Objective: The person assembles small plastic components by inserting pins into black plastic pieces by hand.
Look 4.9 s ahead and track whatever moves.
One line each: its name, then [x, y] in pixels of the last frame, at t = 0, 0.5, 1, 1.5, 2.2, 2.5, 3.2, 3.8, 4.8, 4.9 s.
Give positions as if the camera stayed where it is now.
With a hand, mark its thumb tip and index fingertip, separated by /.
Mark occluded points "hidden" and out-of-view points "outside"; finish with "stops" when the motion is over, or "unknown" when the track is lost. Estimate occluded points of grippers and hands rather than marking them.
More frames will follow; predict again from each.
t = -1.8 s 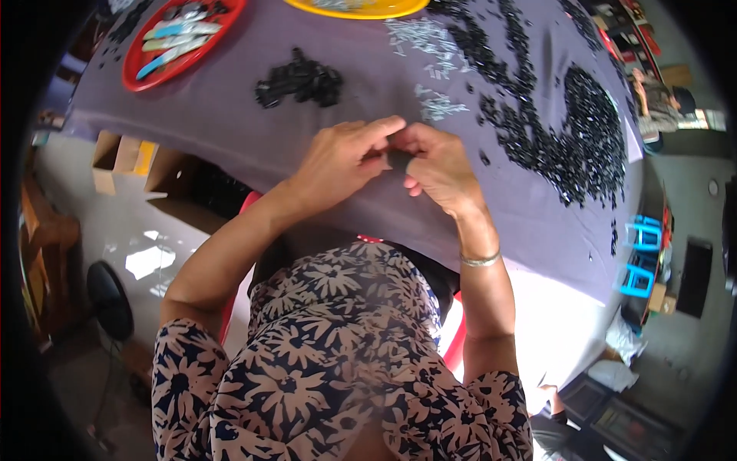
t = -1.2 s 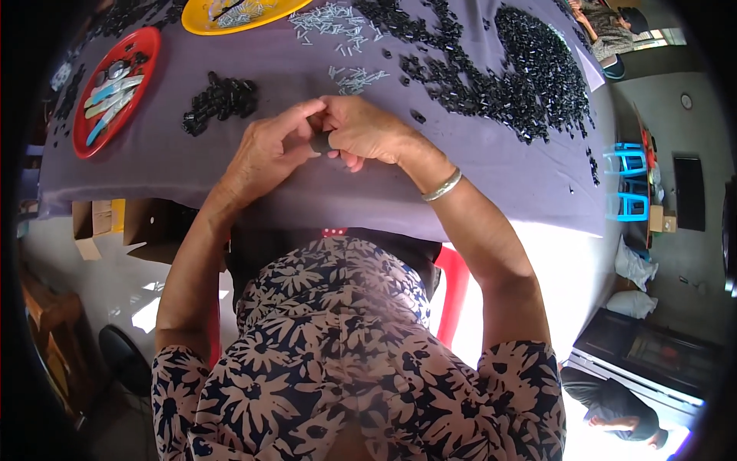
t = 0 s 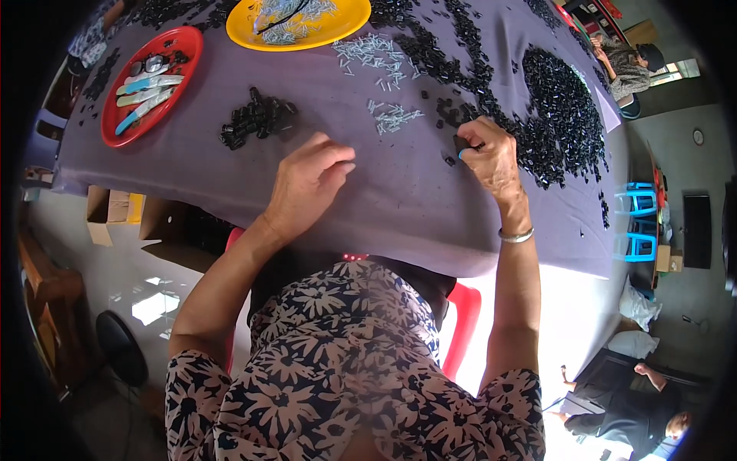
small bunch of gray pins: hidden hidden hidden hidden hidden hidden [420, 139] hidden [536, 233] [511, 220]
left hand: [346, 167]/[350, 154] [359, 188]/[362, 175] [361, 184]/[366, 171] [360, 185]/[365, 174] [361, 173]/[366, 162] [362, 176]/[367, 166] [357, 174]/[360, 166] [345, 175]/[349, 166] stops
right hand: [472, 146]/[462, 133] [393, 197]/[367, 174] [387, 192]/[371, 175] [444, 126]/[433, 111] [444, 119]/[427, 104] [449, 121]/[433, 106] [437, 148]/[429, 131] [574, 193]/[557, 171] [550, 238]/[535, 224] [526, 227]/[519, 215]

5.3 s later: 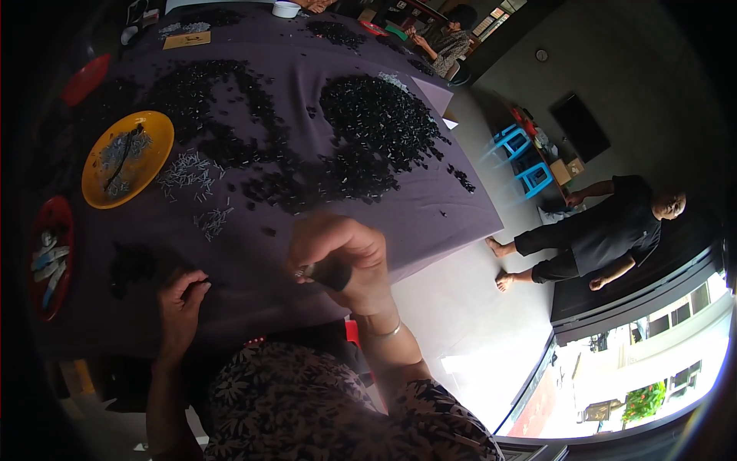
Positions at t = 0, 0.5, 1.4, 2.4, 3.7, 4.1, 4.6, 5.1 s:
small bunch of gray pins: [301, 273] hidden hidden hidden hidden [212, 280] [194, 261] [198, 259]
left hand: [204, 286]/[204, 278] [206, 283]/[206, 276] [213, 292]/[214, 282] [207, 295]/[212, 288] [222, 292]/[211, 259] [209, 285]/[210, 273] [195, 268]/[192, 260] [198, 264]/[194, 256]
right hand: [302, 265]/[302, 264] [508, 336]/[486, 353] [238, 283]/[220, 274] [232, 284]/[219, 284] [242, 278]/[218, 274] [273, 246]/[250, 237] [304, 225]/[284, 217] [298, 234]/[284, 223]

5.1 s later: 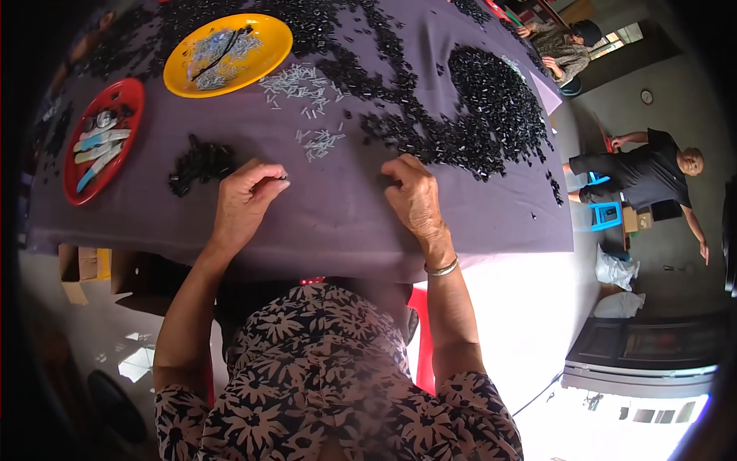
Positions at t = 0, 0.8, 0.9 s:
left hand: [283, 184]/[282, 174] [266, 186]/[269, 176] [266, 186]/[268, 177]
right hand: [398, 186]/[389, 169] [408, 177]/[397, 164] [416, 174]/[404, 159]

